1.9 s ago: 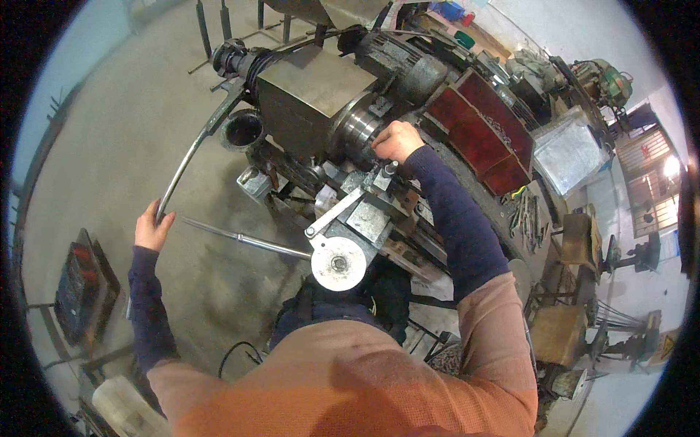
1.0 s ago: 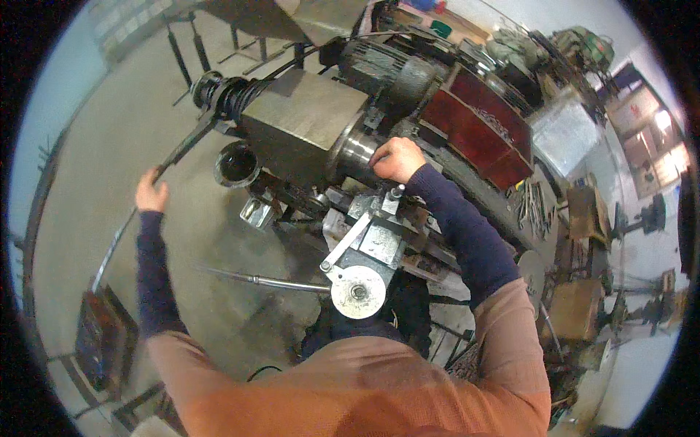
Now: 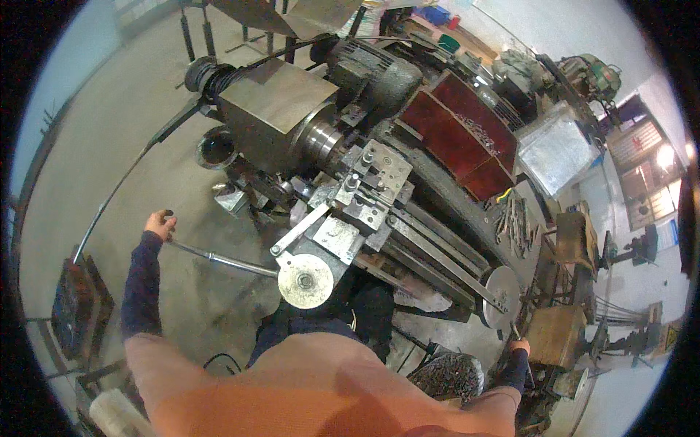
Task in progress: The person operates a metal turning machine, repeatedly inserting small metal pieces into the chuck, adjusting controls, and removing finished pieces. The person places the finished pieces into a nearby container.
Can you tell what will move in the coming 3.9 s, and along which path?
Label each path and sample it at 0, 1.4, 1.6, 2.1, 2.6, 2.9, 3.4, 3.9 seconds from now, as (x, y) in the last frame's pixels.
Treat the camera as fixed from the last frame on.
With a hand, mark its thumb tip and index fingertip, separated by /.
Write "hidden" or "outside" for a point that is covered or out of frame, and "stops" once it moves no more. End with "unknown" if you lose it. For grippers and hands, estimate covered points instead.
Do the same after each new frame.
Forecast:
steel cross-slide lever with pale disc: (211, 257) (211, 256) (217, 247) (238, 207) stops
steel carriage lever with gray disc: (521, 347) (490, 361) (502, 357) (494, 363) (501, 354) (523, 338) (521, 354) (521, 354)
steel tool carriage block: (370, 188) (365, 185) (368, 183) (381, 174) (381, 176) (380, 177) (378, 170) (378, 170)
left hand: (175, 221)/(173, 216) (166, 232)/(166, 232) (181, 219)/(183, 220) (222, 175)/(223, 177) (217, 172)/(220, 176) (221, 174)/(218, 175) (222, 194)/(215, 188) (228, 201)/(224, 194)
right hand: (511, 342)/(520, 338) (483, 362)/(490, 365) (497, 356)/(502, 357) (488, 361)/(491, 366) (493, 353)/(500, 355) (514, 333)/(521, 333) (477, 354)/(488, 347) (495, 315)/(499, 303)

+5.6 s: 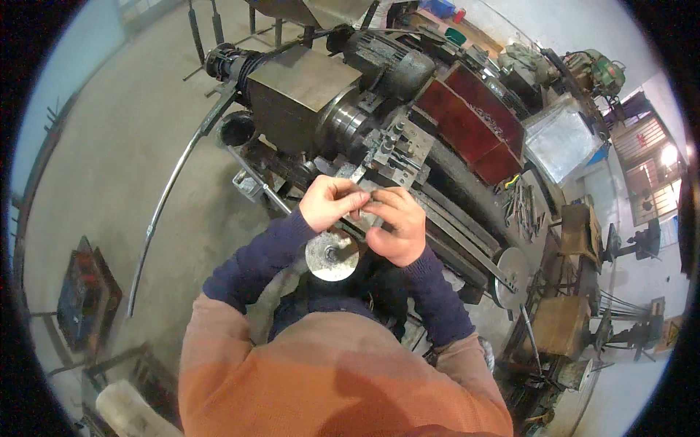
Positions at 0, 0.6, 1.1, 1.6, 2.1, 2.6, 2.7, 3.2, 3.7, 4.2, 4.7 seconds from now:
long curved steel chuck lever: (175, 177) (175, 177) (173, 178) (137, 149) (149, 152) stops
steel cross-slide lever with pale disc: (265, 187) (265, 187) (265, 187) (265, 187) (265, 187) (265, 187) (265, 187) (257, 190) (264, 190) (252, 195) (227, 238)
steel carriage lever with gray disc: (530, 333) (530, 333) (530, 333) (530, 333) (530, 333) (529, 311) (528, 332) (506, 343) (501, 344) (522, 335) (502, 345)
steel tool carriage block: (400, 155) (400, 155) (400, 155) (400, 155) (400, 155) (400, 155) (403, 155) (391, 153) (393, 154) (394, 155) (385, 166)
small hollow metal cylinder: (370, 198) (367, 140) (360, 137) (364, 137) hidden hidden hidden hidden hidden hidden hidden
left hand: (366, 193)/(369, 201) (277, 154)/(278, 146) (170, 209)/(159, 202) (125, 165)/(125, 164) (231, 180)/(224, 173) (224, 180)/(223, 171) (224, 172)/(221, 164) (245, 159)/(240, 157) (243, 157)/(239, 158) (216, 165)/(211, 163) (181, 223)/(174, 223)
right hand: (377, 229)/(370, 205) (375, 162)/(370, 151) (365, 144)/(368, 138) (372, 146)/(367, 138) (398, 159)/(394, 137) (523, 301)/(528, 293) (523, 322)/(530, 315) (499, 348)/(505, 349) (493, 346)/(500, 351) (514, 331)/(519, 338) (495, 350)/(500, 355)

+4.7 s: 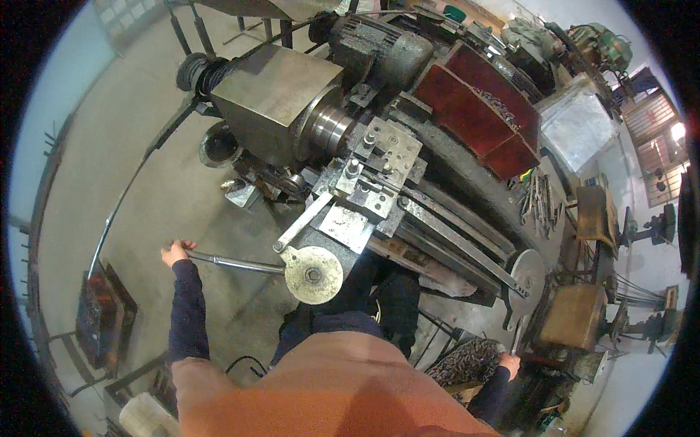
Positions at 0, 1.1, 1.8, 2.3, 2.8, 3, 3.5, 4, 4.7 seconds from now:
long curved steel chuck lever: (130, 184) (130, 184) (130, 184) (130, 184) (147, 192) (162, 197) (166, 188) stops
steel carriage lever with gray disc: (513, 353) (540, 341) (533, 356) stops
small hollow metal cylinder: hidden hidden hidden hidden (341, 134) (347, 134) (362, 225) (385, 254) (395, 246)
thin dark metal hand tool: hidden (161, 240) (187, 199) (211, 167) (241, 179) (260, 186) (350, 222) (369, 252) (382, 251)
left hand: (177, 240)/(172, 240) (173, 237)/(169, 236) (246, 187)/(240, 185) (211, 176)/(207, 169) (145, 210)/(138, 225) (167, 221)/(157, 233) (341, 223)/(341, 225) (372, 244)/(385, 255) (384, 238)/(392, 255)
right hand: (506, 355)/(511, 360) (532, 336)/(540, 336) (496, 342)/(502, 336) (483, 202)/(484, 178) (347, 142)/(349, 135) (353, 139)/(357, 132) (374, 261)/(373, 244) (392, 285)/(386, 264) (403, 280)/(396, 258)

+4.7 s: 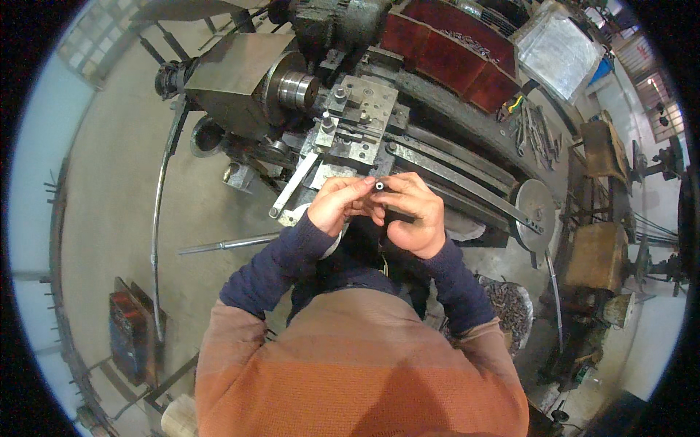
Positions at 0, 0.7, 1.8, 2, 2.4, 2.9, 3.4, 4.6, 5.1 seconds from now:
small hollow metal cylinder: (380, 186) (460, 92) hidden hidden hidden hidden hidden hidden hidden
small hollow metal cylinder: hidden hidden hidden hidden hidden (512, 330) (449, 241) (396, 218) (384, 206)
thin dark metal hand tool: (369, 193) hidden hidden hidden hidden hidden (429, 231) (384, 212) (372, 209)
left hand: (367, 180)/(380, 196) (317, 180)/(331, 189) (299, 138)/(306, 139) (293, 146)/(298, 147) (290, 147)/(297, 146) (281, 149)/(286, 147) (412, 224)/(421, 224) (385, 205)/(386, 209) (369, 202)/(373, 200)
right hand: (396, 220)/(381, 196) (465, 124)/(461, 100) (487, 349)/(490, 350) (479, 349)/(484, 351) (482, 345)/(486, 348) (497, 336)/(505, 324) (449, 284)/(444, 250) (403, 257)/(396, 229) (393, 247)/(383, 217)

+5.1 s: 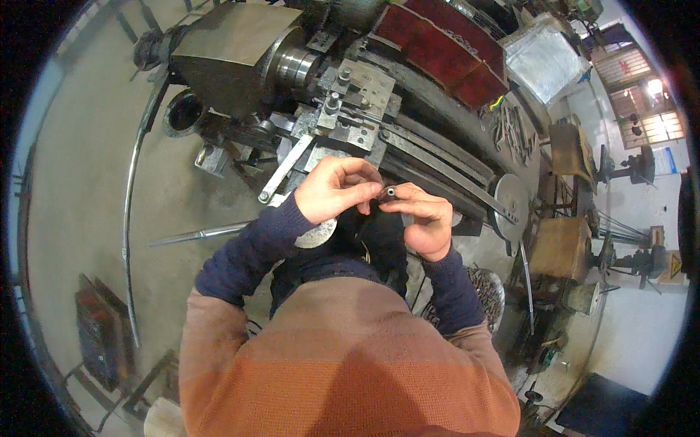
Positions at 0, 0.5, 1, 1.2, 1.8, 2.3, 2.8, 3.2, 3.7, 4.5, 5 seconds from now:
long curved steel chuck lever: (131, 175) (131, 175) (127, 186) (124, 185) (85, 169) (99, 163) stops
steel cross-slide lever with pale disc: (201, 234) (201, 234) (201, 234) (201, 234) (201, 234) (201, 234) (201, 234) (203, 232) (201, 223) (208, 189) (220, 163)
steel carriage lever with gray disc: (528, 284) (528, 284) (528, 284) (528, 284) (528, 284) (528, 284) (531, 281) (512, 293) (504, 295) (526, 274) (509, 286)
steel tool carriage block: (359, 106) (359, 106) (359, 106) (359, 106) (359, 106) (359, 106) (361, 120) (356, 110) (356, 105) (357, 97) (364, 90)
small hollow metal cylinder: (390, 192) (320, 73) (318, 80) (316, 78) (322, 74) hidden hidden hidden hidden hidden hidden
thin dark metal hand tool: (378, 194) hidden hidden hidden hidden hidden (175, 178) (164, 191) (150, 210) hidden hidden
left hand: (378, 187)/(379, 185) (116, 186)/(112, 171) (142, 218)/(130, 215) (137, 218)/(128, 212) (91, 188)/(88, 183) (207, 155)/(202, 152) (183, 190)/(181, 181) (155, 231)/(156, 228) (152, 215)/(151, 205) (173, 169)/(170, 173) (192, 132)/(183, 134)
right hand: (400, 233)/(387, 203) (338, 77)/(334, 70) (328, 84)/(325, 77) (327, 82)/(323, 76) (326, 80)/(325, 77) (483, 167)/(479, 149) (533, 279)/(540, 277) (505, 295)/(512, 295) (494, 300)/(500, 299) (519, 273)/(524, 273) (500, 286)/(505, 291)

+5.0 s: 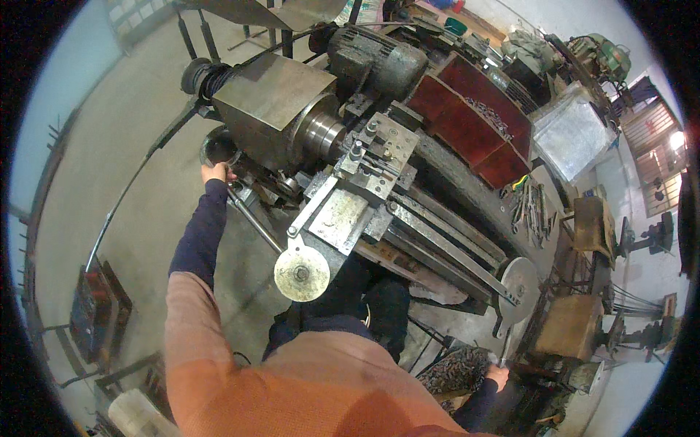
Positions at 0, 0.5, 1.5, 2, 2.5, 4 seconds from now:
long curved steel chuck lever: (130, 182) (130, 182) (130, 182) (130, 182) (146, 203) (147, 198)
steel carriage lever with gray disc: (502, 367) (532, 351) (538, 356) stops
thin dark metal hand tool: hidden hidden hidden (193, 168) hidden (328, 239)
left hand: (223, 164)/(215, 163) (223, 166)/(215, 165) (238, 189)/(229, 189) (195, 173)/(194, 167) (153, 210)/(143, 218) (325, 225)/(339, 241)
right hand: (495, 365)/(500, 370) (525, 345)/(533, 347) (480, 341)/(487, 333) (384, 176)/(387, 154) (327, 151)/(332, 140) (342, 269)/(331, 243)

